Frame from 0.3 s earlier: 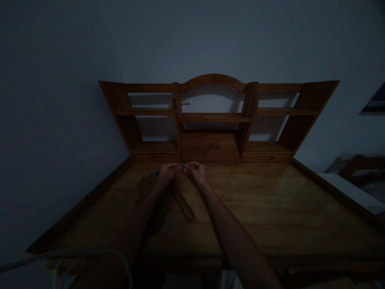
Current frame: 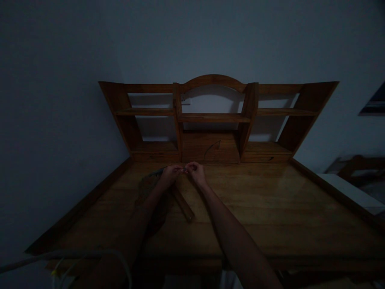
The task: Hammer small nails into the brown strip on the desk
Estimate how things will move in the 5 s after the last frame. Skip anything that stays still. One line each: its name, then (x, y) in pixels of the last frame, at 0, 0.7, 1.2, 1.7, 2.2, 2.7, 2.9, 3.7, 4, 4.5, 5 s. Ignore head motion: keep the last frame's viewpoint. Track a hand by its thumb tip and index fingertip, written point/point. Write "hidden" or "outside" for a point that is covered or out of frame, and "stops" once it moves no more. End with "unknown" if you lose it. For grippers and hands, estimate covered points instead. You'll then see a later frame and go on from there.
wooden-handled hammer: (178, 197) (178, 197) (178, 197) (163, 203) stops
bunch of small metal nails: (183, 169) (175, 163) (169, 160) (168, 160) (168, 160) (168, 159) (169, 159) (172, 163) (179, 163) stops
left hand: (184, 170)/(185, 170) (176, 163)/(174, 165) (171, 161)/(169, 162) (171, 160)/(168, 160) (171, 160)/(168, 161) (171, 160)/(168, 161) (171, 160)/(169, 161) (174, 163)/(171, 163) (179, 166)/(178, 166) stops
right hand: (186, 167)/(187, 167) (184, 167)/(183, 163) (178, 183)/(173, 174) (168, 187)/(167, 177) (176, 179)/(173, 180) (176, 179)/(174, 177) (176, 180)/(172, 178) (177, 172)/(179, 169) (182, 165)/(180, 170) stops

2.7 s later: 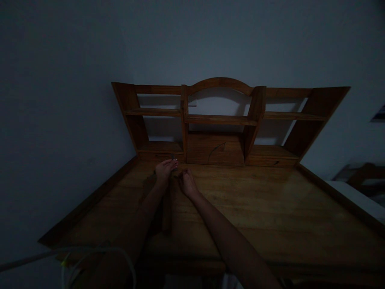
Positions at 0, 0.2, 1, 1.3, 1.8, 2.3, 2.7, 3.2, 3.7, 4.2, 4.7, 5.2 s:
bunch of small metal nails: (174, 159) (174, 159) (177, 163) (184, 164) (183, 163) (184, 165) (183, 166) stops
left hand: (176, 160)/(174, 161) (177, 160)/(174, 161) (179, 163)/(176, 163) (184, 167)/(183, 166) (185, 167)/(185, 166) (185, 168)/(185, 166) (185, 170)/(184, 168) (184, 165)/(183, 165) stops
right hand: (181, 179)/(178, 177) (180, 180)/(177, 178) (182, 172)/(183, 169) (187, 166)/(185, 170) (185, 165)/(186, 169) stops

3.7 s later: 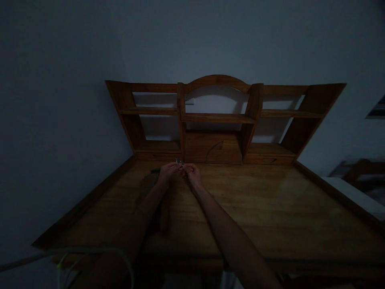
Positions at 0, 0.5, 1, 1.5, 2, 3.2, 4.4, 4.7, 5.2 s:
bunch of small metal nails: (179, 164) (177, 162) (177, 163) (178, 163) (179, 164) (179, 163) (179, 167) (178, 167) (181, 172)
left hand: (183, 165)/(181, 164) (181, 164)/(180, 162) (179, 164)/(178, 163) (180, 165)/(179, 163) (181, 165)/(180, 162) (182, 165)/(181, 165) (183, 171)/(181, 172) stops

